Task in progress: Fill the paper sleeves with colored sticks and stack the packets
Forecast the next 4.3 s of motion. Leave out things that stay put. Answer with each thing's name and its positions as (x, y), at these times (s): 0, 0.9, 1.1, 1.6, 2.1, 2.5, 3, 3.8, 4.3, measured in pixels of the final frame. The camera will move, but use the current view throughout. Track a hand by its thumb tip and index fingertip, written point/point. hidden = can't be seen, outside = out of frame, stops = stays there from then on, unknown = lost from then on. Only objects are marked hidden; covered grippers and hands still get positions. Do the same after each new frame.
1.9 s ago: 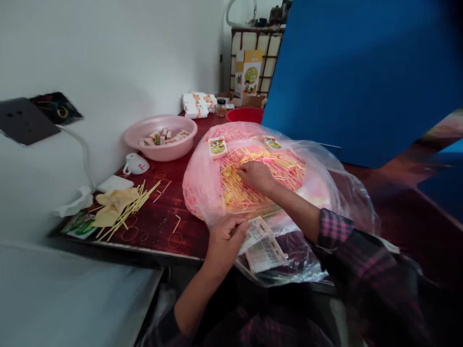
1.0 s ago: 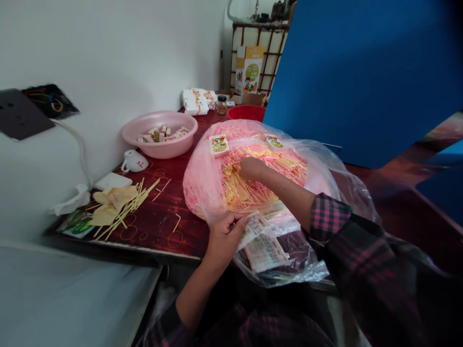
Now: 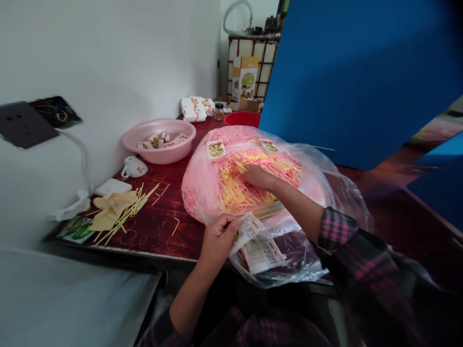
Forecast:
printed paper sleeve: (247, 229) (261, 168) (244, 165) (246, 171) (259, 172) (225, 176) (226, 177) (263, 172) (251, 179)
bunch of yellow sticks: (241, 171) (263, 157) (268, 154) (263, 163) (250, 170) (242, 175) hidden hidden (270, 168)
left hand: (242, 220)/(242, 228) (256, 160)/(255, 167) (247, 157)/(253, 160) (245, 164)/(253, 163) (256, 159)/(254, 165) (221, 167)/(222, 174) (224, 171)/(222, 176) (256, 161)/(257, 166) (254, 170)/(261, 170)
right hand: (245, 176)/(242, 180) (246, 172)/(243, 174) (256, 156)/(255, 166) (256, 158)/(253, 165) unknown

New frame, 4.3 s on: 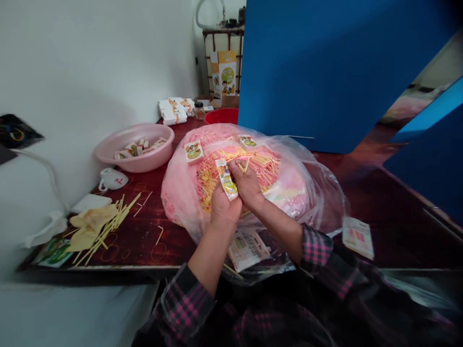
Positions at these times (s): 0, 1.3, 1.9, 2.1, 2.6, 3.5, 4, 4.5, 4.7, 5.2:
printed paper sleeve: (226, 179) (244, 199) (254, 208) (255, 206) (236, 176) (276, 227) (373, 229) (348, 226) (367, 228) (382, 238)
printed paper sleeve: (248, 250) (248, 250) (248, 250) (248, 250) (248, 250) (248, 250) (248, 250) (248, 250) (248, 250) (256, 240)
bunch of yellow sticks: (243, 167) (286, 178) (293, 184) (282, 183) (235, 184) (275, 225) (369, 233) (347, 232) (356, 234) (384, 242)
left hand: (229, 169)/(235, 169) (233, 191)/(234, 192) (248, 194)/(248, 196) (251, 194)/(249, 196) (230, 167)/(230, 176) (270, 203)/(260, 206) (257, 242)/(256, 238) (249, 240)/(245, 234) (246, 239)/(245, 239) (258, 244)/(260, 244)
right hand: (229, 163)/(230, 171) (276, 155)/(263, 171) (282, 163)/(258, 178) (256, 173)/(244, 189) (257, 137)/(242, 143) (274, 207)/(267, 192) (375, 217)/(368, 211) (345, 229)/(352, 218) (361, 231)/(365, 220) (276, 244)/(272, 246)

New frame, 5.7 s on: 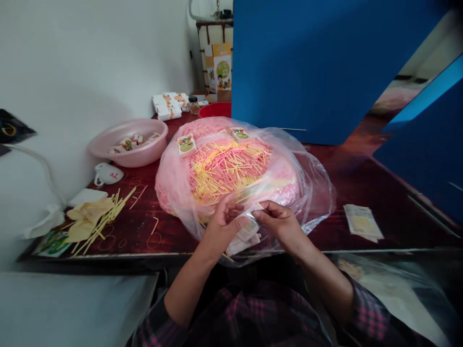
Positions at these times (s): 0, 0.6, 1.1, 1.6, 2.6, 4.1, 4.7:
printed paper sleeve: (246, 223) (244, 227) (244, 206) (245, 202) (249, 208) (256, 230) (258, 241)
left hand: (248, 219)/(236, 194) (237, 219)/(240, 221) (239, 205)/(240, 207) (239, 200)/(241, 203) (246, 203)/(249, 205) (253, 220)/(256, 227) (251, 237)/(255, 244)
right hand: (251, 213)/(252, 213) (249, 209)/(253, 224) (267, 180)/(260, 179) (266, 177)/(264, 180) (278, 182)/(276, 184) (289, 197)/(285, 200) (295, 213)/(291, 218)

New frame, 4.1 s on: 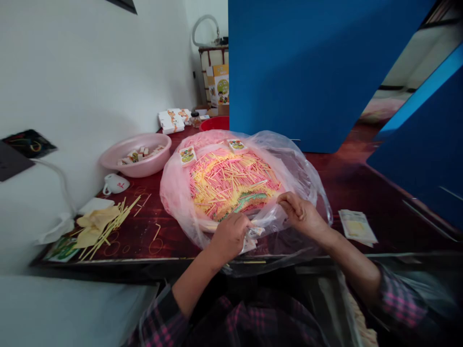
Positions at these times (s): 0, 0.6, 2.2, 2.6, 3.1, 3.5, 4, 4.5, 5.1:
printed paper sleeve: (253, 235) (252, 245) (234, 212) (234, 212) (233, 211) (228, 209) (214, 178) (233, 180) (234, 193)
bunch of pink sticks: hidden hidden hidden hidden hidden hidden (236, 162) (240, 159) (249, 160)
left hand: (248, 224)/(251, 231) (245, 240)/(249, 247) (227, 211)/(231, 213) (227, 211)/(232, 214) (228, 211)/(232, 213) (222, 209)/(224, 212) (213, 179)/(210, 184) (236, 177)/(233, 183) (229, 190)/(230, 187)
right hand: (281, 202)/(278, 205) (285, 216)/(281, 221) (222, 172)/(237, 171) (223, 175)/(231, 169) (227, 171)/(230, 169) unknown

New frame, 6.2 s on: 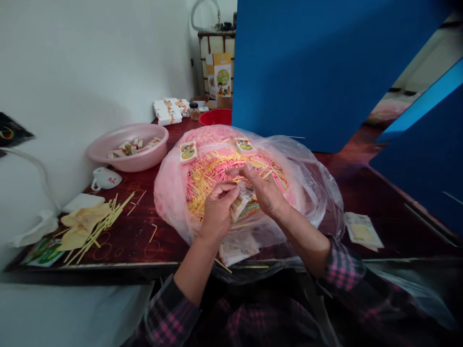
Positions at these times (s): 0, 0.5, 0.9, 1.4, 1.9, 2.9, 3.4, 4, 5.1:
printed paper sleeve: (241, 202) (241, 201) (240, 184) (287, 200) (361, 225) stops
printed paper sleeve: (239, 249) (239, 249) (239, 249) (239, 249) (239, 249) (246, 245) (255, 229) (244, 218) (230, 211)
bunch of pink sticks: (260, 179) (244, 203) (239, 188) (277, 203) (306, 213) (359, 230) stops
left hand: (242, 190)/(237, 190) (240, 186)/(236, 188) (238, 181)/(232, 175) (259, 202)/(248, 185) (244, 232)/(243, 231) (236, 240)/(238, 244) (255, 231)/(254, 223) (240, 213)/(242, 213) (223, 205)/(226, 208)
right hand: (243, 164)/(229, 179) (237, 167)/(229, 164) (238, 173)/(242, 181) (285, 192)/(280, 196) (368, 213)/(370, 203) (252, 240)/(250, 240) (260, 228)/(255, 223) (243, 209)/(253, 223) unknown

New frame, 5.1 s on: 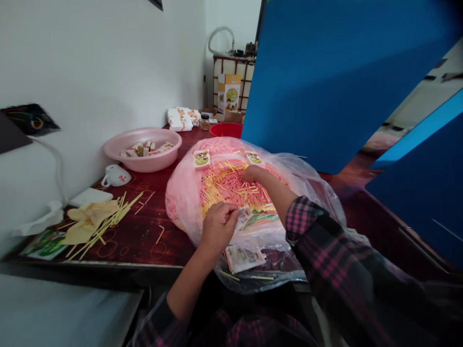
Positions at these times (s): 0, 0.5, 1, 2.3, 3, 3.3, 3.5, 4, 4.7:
printed paper sleeve: (243, 217) (237, 213) (259, 178) (259, 196) (259, 198) (259, 193) (260, 193) (281, 194) (303, 223)
bunch of pink sticks: hidden hidden hidden (284, 161) (268, 176) (252, 198) (253, 197) (269, 201) (283, 226)
left hand: (236, 211)/(239, 214) (232, 204)/(232, 208) (253, 170)/(251, 173) (253, 190)/(245, 189) (253, 188)/(247, 188) (255, 184)/(248, 188) (254, 183)/(248, 187) (269, 199)/(261, 192) (277, 215)/(271, 224)

